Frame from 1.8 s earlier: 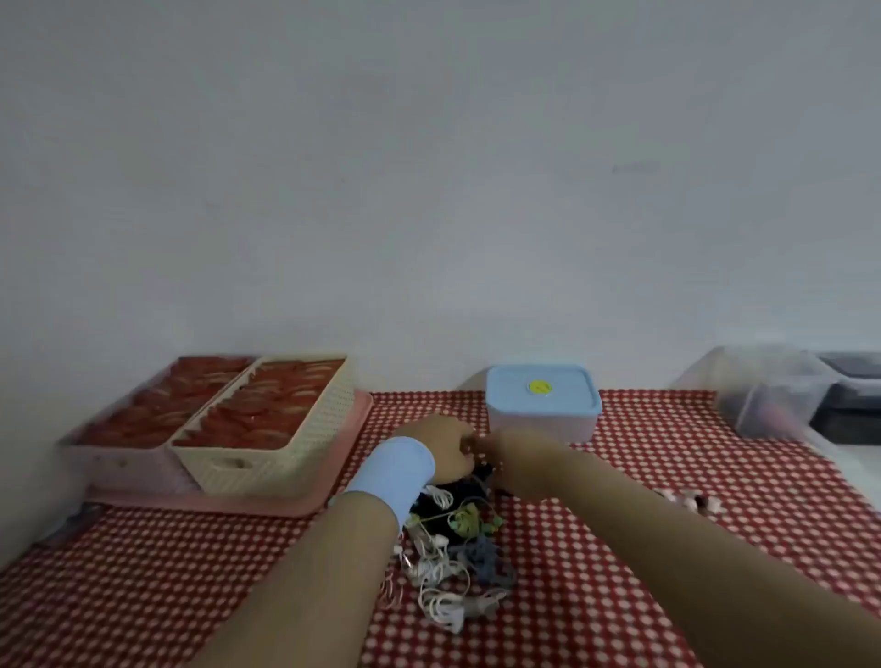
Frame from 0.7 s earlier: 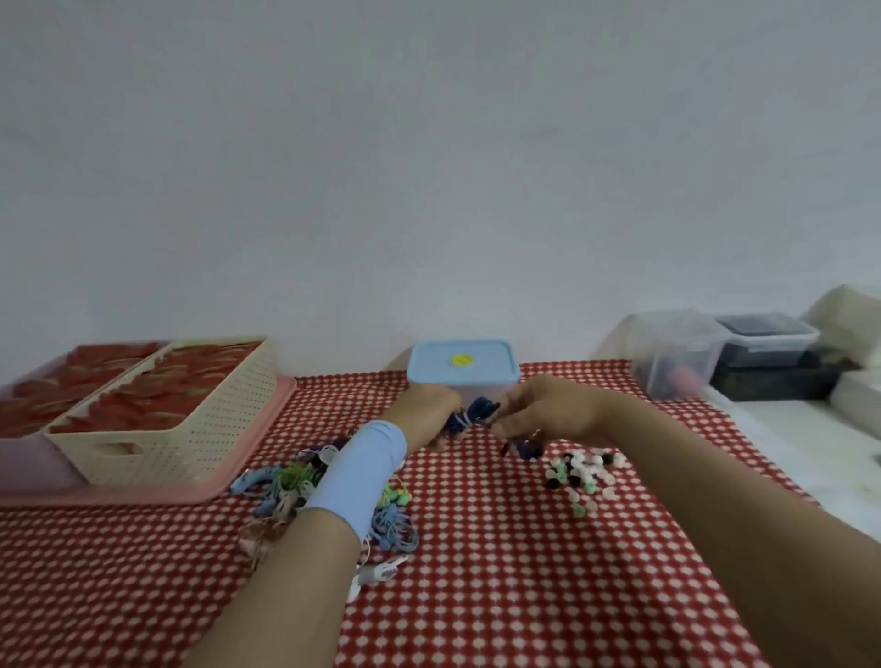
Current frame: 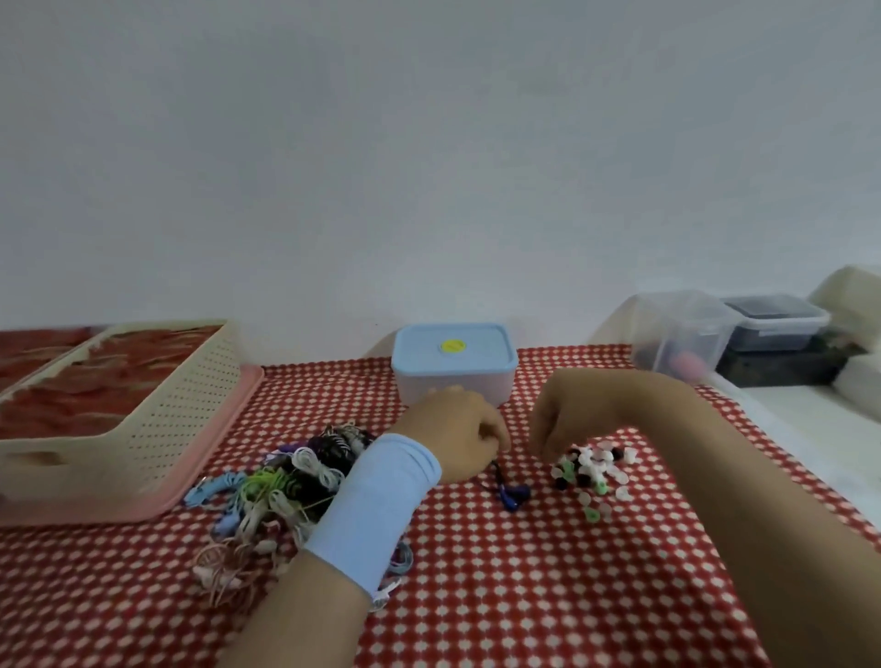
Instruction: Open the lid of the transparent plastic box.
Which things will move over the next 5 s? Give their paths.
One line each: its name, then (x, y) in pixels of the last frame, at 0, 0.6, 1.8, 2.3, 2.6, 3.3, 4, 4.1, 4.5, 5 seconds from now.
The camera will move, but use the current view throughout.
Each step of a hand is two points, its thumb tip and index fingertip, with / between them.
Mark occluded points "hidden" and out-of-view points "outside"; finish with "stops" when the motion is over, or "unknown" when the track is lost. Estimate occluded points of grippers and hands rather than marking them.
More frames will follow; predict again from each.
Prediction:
dark blue earphones: (507, 485) (521, 472) (514, 488) (517, 508) (515, 507) (512, 508) (516, 511) stops
left hand: (497, 432)/(510, 445) (529, 461)/(526, 462) (499, 445)/(521, 443) (495, 452)/(513, 459) (496, 450)/(514, 449) (499, 452)/(517, 449) (502, 462)/(521, 459) (506, 460)/(526, 459) (510, 455)/(531, 454) (508, 450)/(526, 454)
right hand: (541, 457)/(528, 454) (543, 467)/(537, 470) (520, 446)/(499, 443) (516, 453)/(497, 448) (518, 452)/(505, 449) (522, 453)/(508, 454) (521, 461)/(506, 459) (522, 458)/(507, 456) stops

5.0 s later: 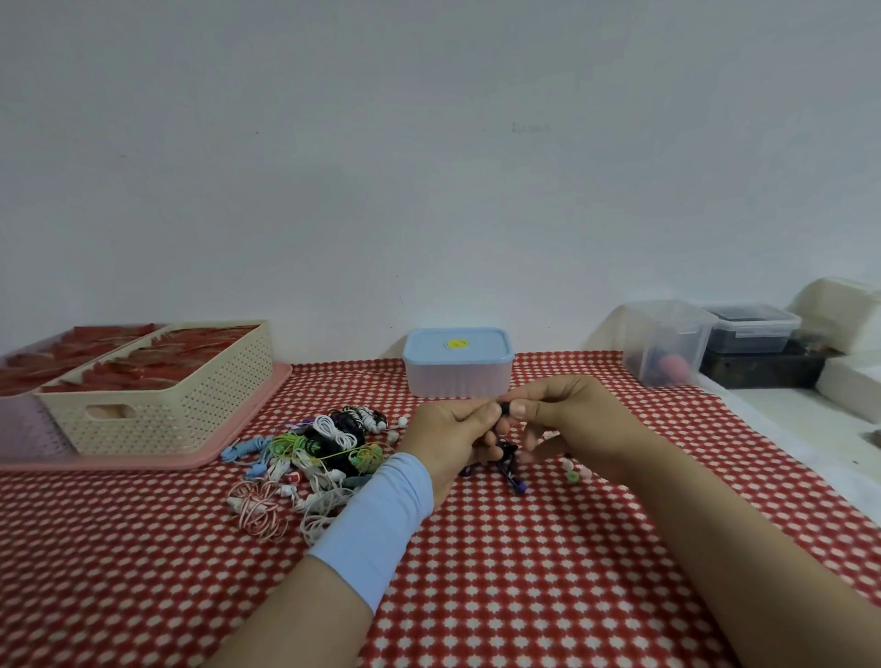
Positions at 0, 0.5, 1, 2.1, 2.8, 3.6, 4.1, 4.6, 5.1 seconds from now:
dark blue earphones: (502, 463) (508, 464) (509, 464) (499, 460) (507, 464) (490, 459) (498, 459) (500, 461) (513, 478)
left hand: (496, 410)/(510, 411) (498, 426)/(516, 429) (493, 415)/(501, 419) (493, 411)/(503, 410) (503, 429)/(514, 422) (470, 412)/(484, 395) (488, 442)/(492, 421) (477, 458)/(493, 448) (536, 488)/(531, 470)
right hand: (511, 410)/(498, 411) (510, 420)/(505, 419) (502, 416)/(498, 412) (509, 407)/(496, 396) (510, 432)/(496, 433) (526, 420)/(524, 425) (566, 456)/(550, 448) (537, 424)/(528, 422) (527, 433)/(523, 433)

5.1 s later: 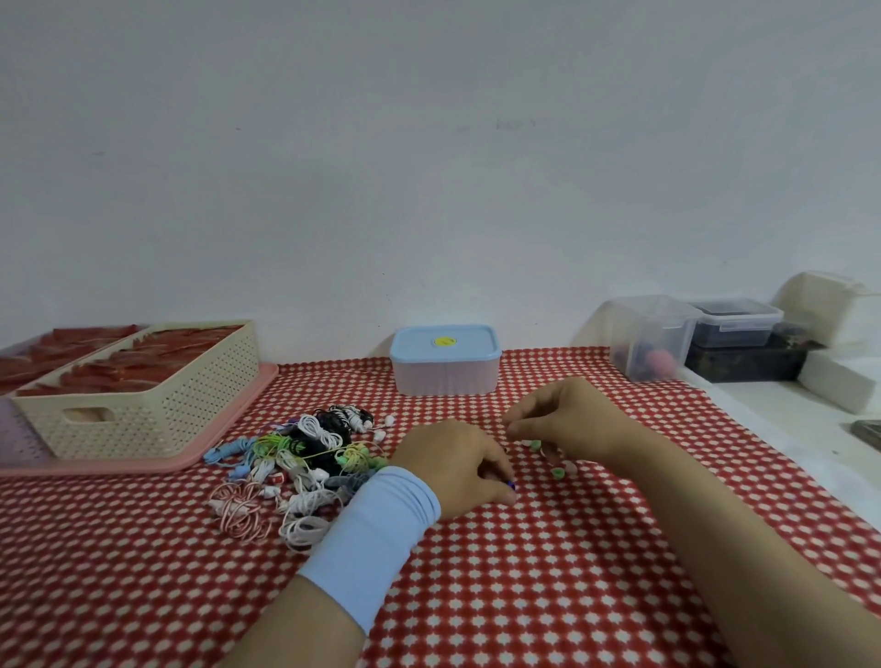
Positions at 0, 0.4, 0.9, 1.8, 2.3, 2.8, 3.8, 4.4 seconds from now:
dark blue earphones: (498, 475) (480, 455) stops
left hand: (521, 485)/(516, 467) (465, 407)/(482, 403) (476, 415)/(493, 414) (474, 412)/(490, 409) (473, 410)/(480, 419) (476, 418)/(482, 422) (479, 430)/(487, 424) (465, 444)/(479, 413)
right hand: (513, 429)/(509, 429) (505, 402)/(495, 396) (496, 415)/(480, 410) (487, 408)/(479, 406) (485, 413)/(478, 408) (482, 418)/(475, 410) (486, 430)/(478, 428) (508, 423)/(497, 421)

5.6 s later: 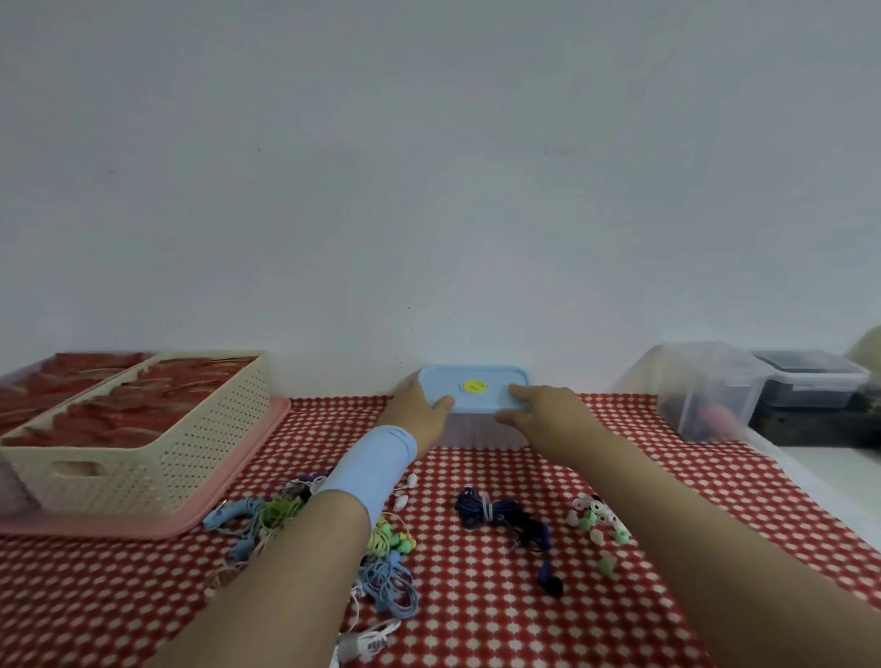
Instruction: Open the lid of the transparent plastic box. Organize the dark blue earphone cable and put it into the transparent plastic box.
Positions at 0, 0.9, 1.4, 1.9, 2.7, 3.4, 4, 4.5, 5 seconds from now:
light blue box lid: (475, 387) (488, 358) (615, 419) (622, 443) stops
dark blue earphones: (504, 519) (504, 519) (504, 519) (504, 519) (481, 344) (476, 428) stops
white earphones: hidden hidden hidden hidden hidden hidden (379, 478) (402, 427) (400, 439)
left hand: (447, 392)/(442, 374) (470, 363)/(441, 333) (599, 440)/(567, 395) (507, 467)/(529, 464) (476, 352)/(483, 332) (444, 392)/(446, 371) (347, 465)/(378, 442) (394, 420)/(398, 414) (405, 432)/(398, 434)
right hand: (497, 410)/(514, 389) (532, 385)/(516, 375) (661, 438)/(642, 429) (558, 467)/(569, 481) (488, 378)/(485, 386) (479, 384)/(471, 369) (395, 484)/(417, 487) (418, 425)/(414, 428) (398, 434)/(399, 431)

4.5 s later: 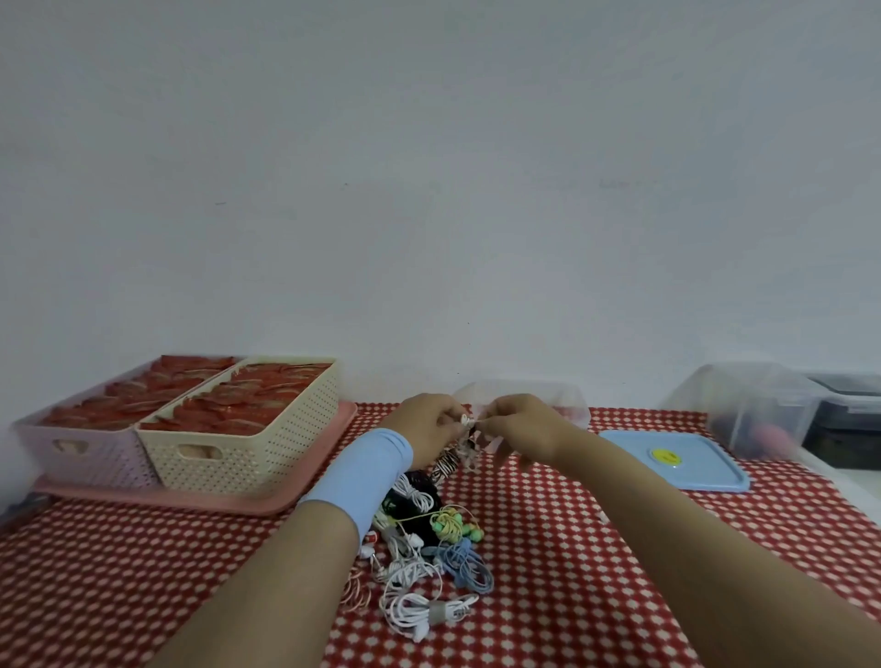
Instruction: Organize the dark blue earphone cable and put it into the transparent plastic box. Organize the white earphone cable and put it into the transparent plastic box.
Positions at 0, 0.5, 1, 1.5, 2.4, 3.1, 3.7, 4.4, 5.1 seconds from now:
white earphones: (469, 430) (469, 440) (449, 423) (467, 391) (562, 532) (594, 522) (594, 538) (592, 554) (585, 548)
left hand: (463, 423)/(464, 418) (475, 433)/(466, 436) (453, 435)/(441, 433) (441, 393)/(458, 372) (549, 485)/(558, 483) (603, 489)/(610, 480) (590, 493)/(602, 495) (596, 508)/(609, 512) (592, 495)/(595, 491)
right hand: (484, 428)/(481, 431) (467, 435)/(467, 433) (465, 429)/(458, 425) (488, 404)/(481, 412) (607, 508)/(590, 496) (617, 481)/(610, 482) (612, 498)/(596, 494) (614, 518)/(591, 509) (603, 492)/(592, 489)

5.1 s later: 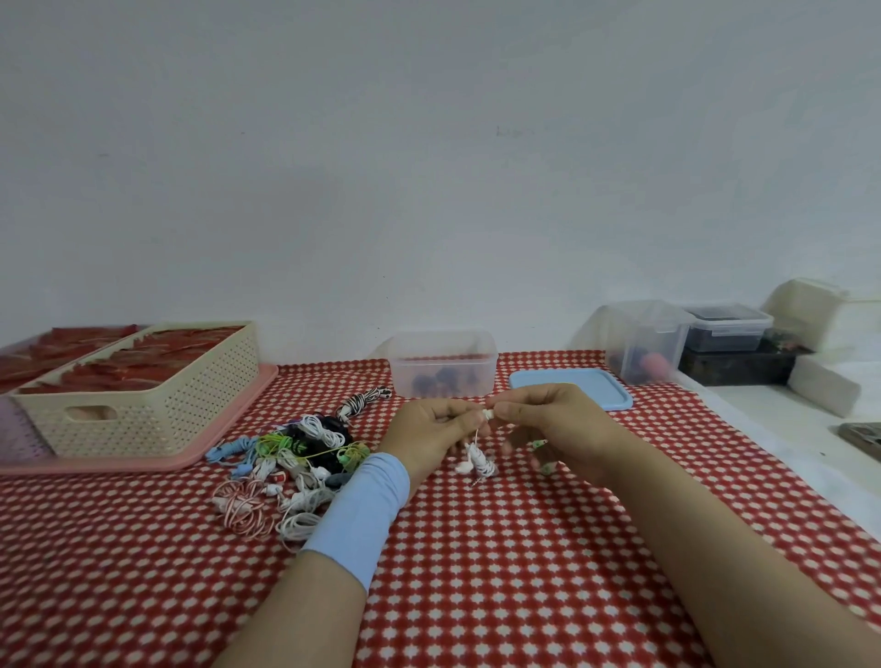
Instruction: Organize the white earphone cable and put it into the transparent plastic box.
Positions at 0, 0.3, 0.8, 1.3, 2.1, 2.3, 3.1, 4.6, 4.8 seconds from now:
white earphones: (478, 460) (481, 463) (480, 459) (481, 465) (485, 466) (485, 461) (483, 458) (442, 465) (442, 467)
left hand: (484, 414)/(488, 411) (484, 420)/(486, 416) (484, 417)/(487, 410) (493, 421)/(498, 419) (484, 421)/(487, 415) (494, 415)/(494, 411) (484, 414)/(486, 409) (433, 416)/(431, 429) (438, 433)/(432, 430)
right hand: (492, 409)/(484, 409) (489, 424)/(488, 417) (495, 410)/(480, 412) (494, 422)/(479, 417) (492, 419)/(485, 417) (498, 408)/(483, 414) (522, 395)/(517, 395) (477, 449)/(472, 450) (477, 440)/(469, 440)

